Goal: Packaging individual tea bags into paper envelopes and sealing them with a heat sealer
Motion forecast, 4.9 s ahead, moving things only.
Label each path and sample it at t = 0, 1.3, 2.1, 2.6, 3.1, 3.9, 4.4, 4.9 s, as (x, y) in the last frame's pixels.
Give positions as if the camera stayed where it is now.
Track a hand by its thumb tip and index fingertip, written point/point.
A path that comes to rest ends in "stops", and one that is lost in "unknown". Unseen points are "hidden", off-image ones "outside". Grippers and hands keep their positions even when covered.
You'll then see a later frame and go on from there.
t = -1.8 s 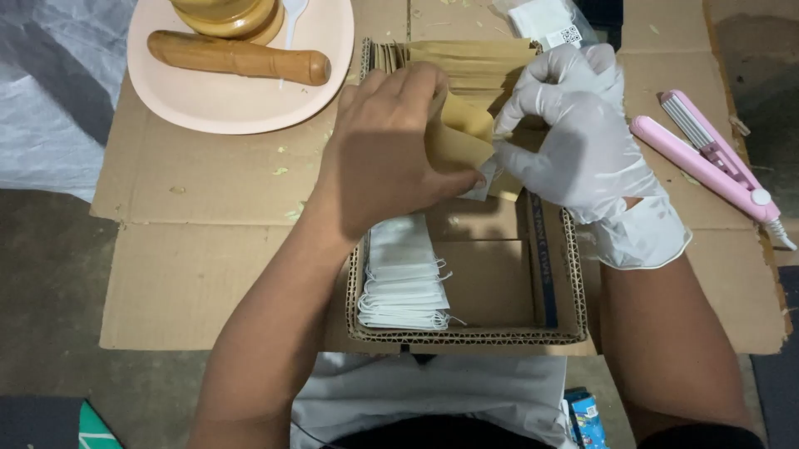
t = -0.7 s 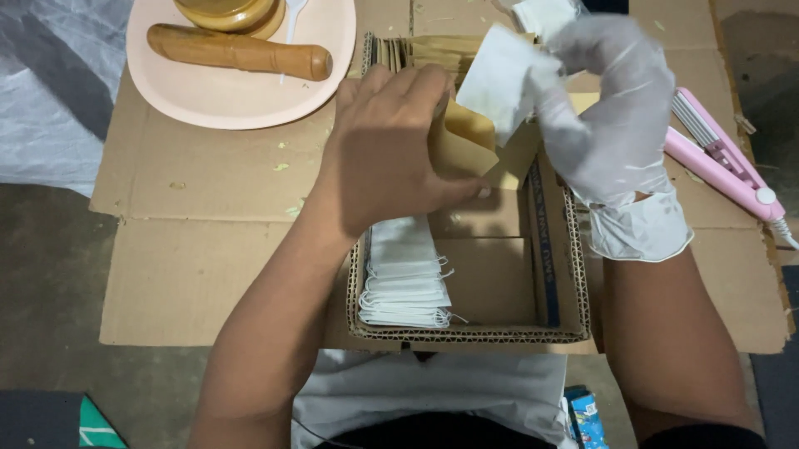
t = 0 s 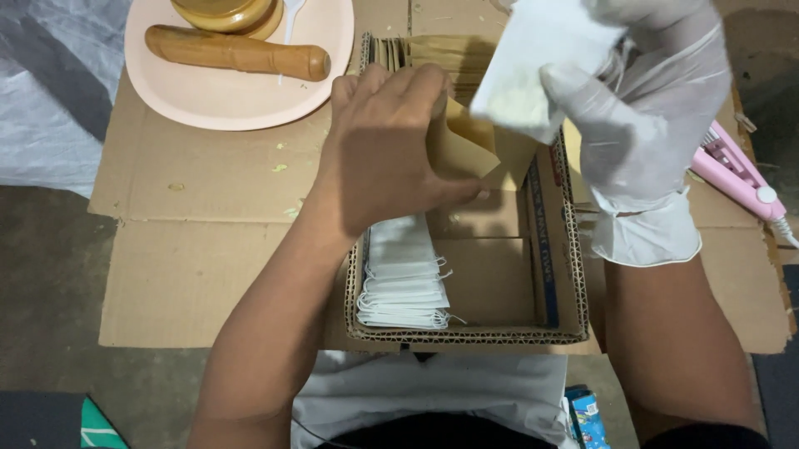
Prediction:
white tea bag with string: (539, 65) (491, 63) (488, 62) (491, 65) (454, 114) stops
left hand: (492, 193)/(444, 105) (487, 185)/(431, 104) (483, 186)/(425, 110) (485, 187)/(437, 84) (487, 187)/(434, 90) (487, 185)/(436, 95) (489, 187)/(433, 93) (485, 189)/(440, 85)
right hand: (547, 70)/(611, 16) (502, 100)/(524, 55) (495, 102)/(510, 63) (484, 111)/(513, 48) (520, 102)/(530, 37) (507, 107)/(505, 57) (492, 129)/(508, 48) (493, 103)/(503, 44)

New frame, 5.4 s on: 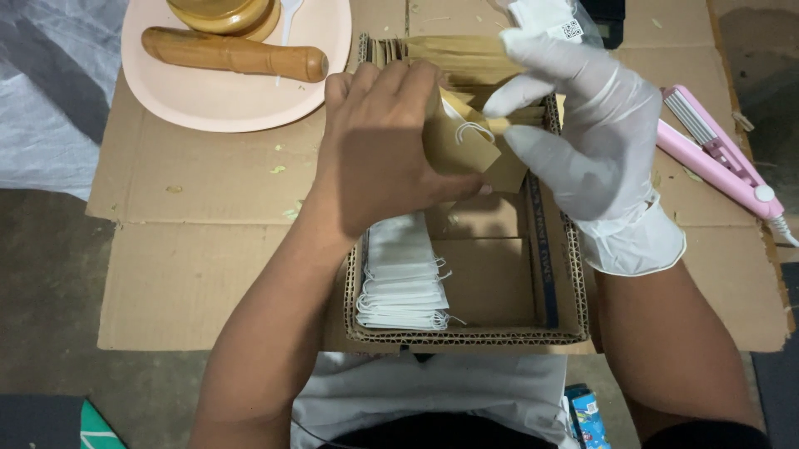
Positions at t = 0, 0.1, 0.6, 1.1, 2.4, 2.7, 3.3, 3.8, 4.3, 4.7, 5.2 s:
white tea bag with string: (454, 112) (453, 113) (452, 114) hidden hidden hidden hidden (491, 79) hidden hidden hidden
brown paper envelope: (461, 142) (460, 143) (456, 141) (457, 139) (480, 130) (477, 130) (478, 116) (479, 123) (482, 145) (478, 157) (474, 159)
left hand: (486, 189)/(434, 86) (483, 189)/(433, 93) (478, 184)/(438, 86) (480, 178)/(438, 82) (449, 112)/(452, 104) (445, 104)/(434, 119) (435, 96)/(416, 112) (451, 113)/(437, 121) (486, 158)/(472, 115) (473, 178)/(448, 149) (479, 178)/(456, 157)
right hand: (508, 125)/(518, 43) (499, 131)/(498, 58) (487, 139)/(477, 77) (478, 159)/(466, 82) (514, 96)/(536, 32) (492, 107)/(528, 21) (508, 102)/(548, 8) (511, 99)/(519, 55) (507, 118)/(507, 93) (492, 148)/(491, 125) (489, 149)/(485, 138)

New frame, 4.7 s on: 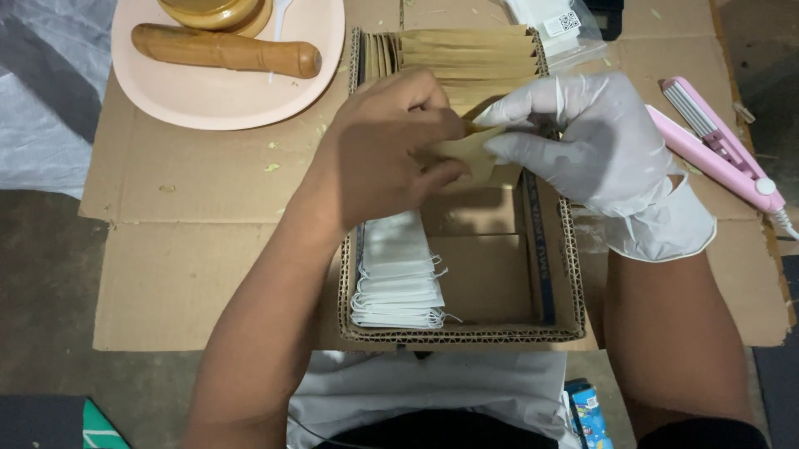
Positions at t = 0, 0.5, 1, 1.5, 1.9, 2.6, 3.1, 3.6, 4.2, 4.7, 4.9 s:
brown paper envelope: (474, 152) (470, 155) (471, 152) (473, 152) (471, 143) (492, 119) stops
left hand: (469, 174)/(444, 144) (476, 174)/(452, 153) (451, 158)/(421, 152) (455, 167)/(437, 146) (455, 147)/(455, 94) (453, 114)/(428, 76) (475, 175)/(480, 62) (494, 186)/(500, 69) (521, 190)/(523, 74) (633, 169)/(683, 72) (678, 159)/(713, 99)
right hand: (489, 144)/(487, 120) (485, 144)/(481, 133) (490, 138)/(489, 136) (493, 133)/(495, 134) (517, 115)/(522, 116) (527, 102)/(543, 66) (496, 160)/(502, 67) (526, 159)/(528, 73) (557, 166)/(566, 86) (682, 154)/(697, 86) (697, 157)/(743, 80)

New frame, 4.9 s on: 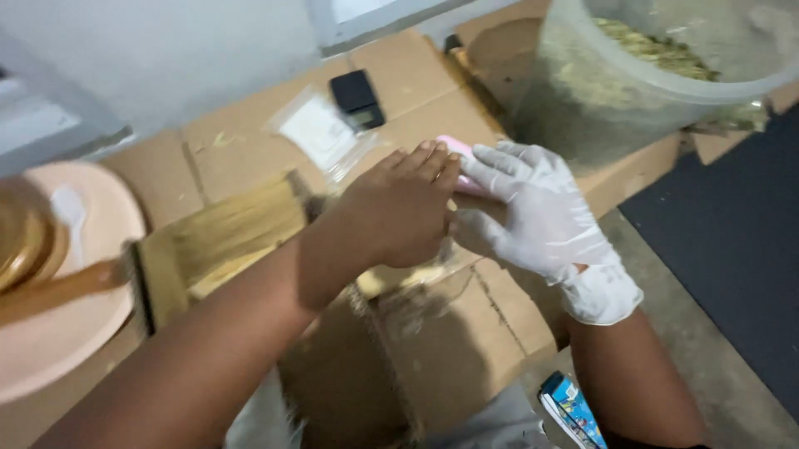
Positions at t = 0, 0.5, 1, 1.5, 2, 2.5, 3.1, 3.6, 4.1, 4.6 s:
brown paper envelope: (231, 277) (231, 277) (231, 277) (231, 277) (231, 277) (230, 329) (235, 330) (230, 334) (224, 343) (226, 340)
pink heat sealer: (464, 168) (486, 200) (485, 203) (313, 260) (255, 241) (274, 259) (271, 271) (259, 281) stops
left hand: (455, 220)/(460, 158) (449, 231)/(467, 163) (453, 228)/(456, 179) (287, 346)/(274, 212) (216, 323)/(194, 316) (231, 294)/(220, 277) (248, 306)/(232, 304) (249, 311)/(237, 308) (251, 314)/(229, 314) (251, 312)/(229, 316)
right hand: (461, 218)/(456, 152) (495, 228)/(478, 183) (475, 246)/(478, 164) (306, 293)/(262, 249) (270, 263)/(229, 215) (278, 280)/(249, 239) (279, 288)/(247, 249) (264, 293)/(233, 260) stops

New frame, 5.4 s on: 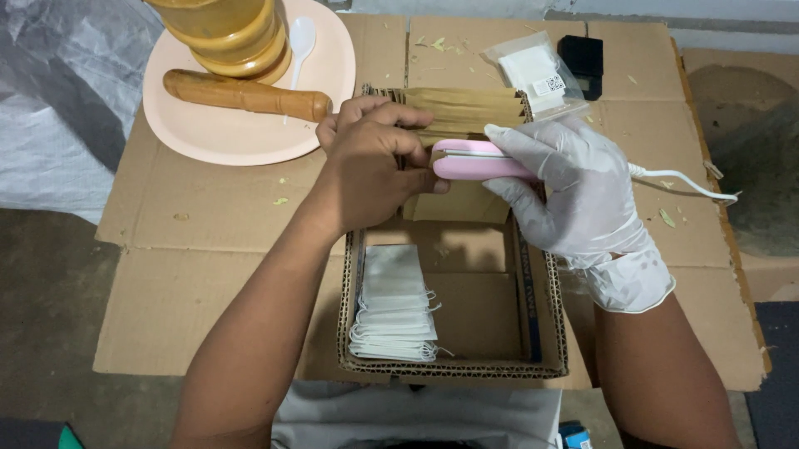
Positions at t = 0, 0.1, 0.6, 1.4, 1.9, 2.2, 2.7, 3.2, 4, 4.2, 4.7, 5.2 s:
left hand: (453, 186)/(436, 175) (453, 186)/(432, 181) (467, 199)/(455, 138) (454, 172)/(455, 145) stops
right hand: (489, 175)/(493, 130) (489, 175)/(493, 130) (481, 181)/(490, 139) (478, 176)/(503, 89) (478, 222)/(496, 94) (486, 173)/(503, 119) (480, 183)/(490, 140) (471, 192)/(480, 157) (461, 209)/(468, 158) (465, 211)/(467, 155) (471, 194)/(450, 152) (475, 191)/(497, 128)

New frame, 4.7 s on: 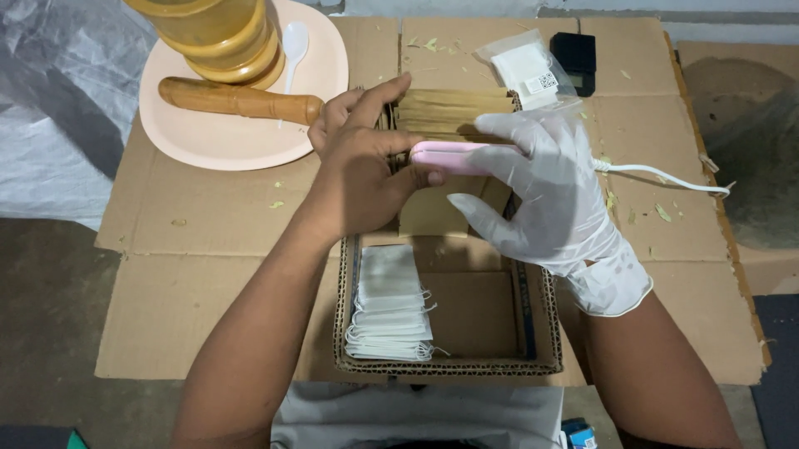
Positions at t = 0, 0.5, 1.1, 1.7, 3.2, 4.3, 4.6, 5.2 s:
right hand: (462, 193)/(439, 152) (465, 190)/(485, 127) (454, 195)/(466, 142) (463, 187)/(467, 147) (466, 192)/(474, 147) (469, 192)/(464, 152) (467, 191)/(470, 153) (475, 177)/(475, 140)

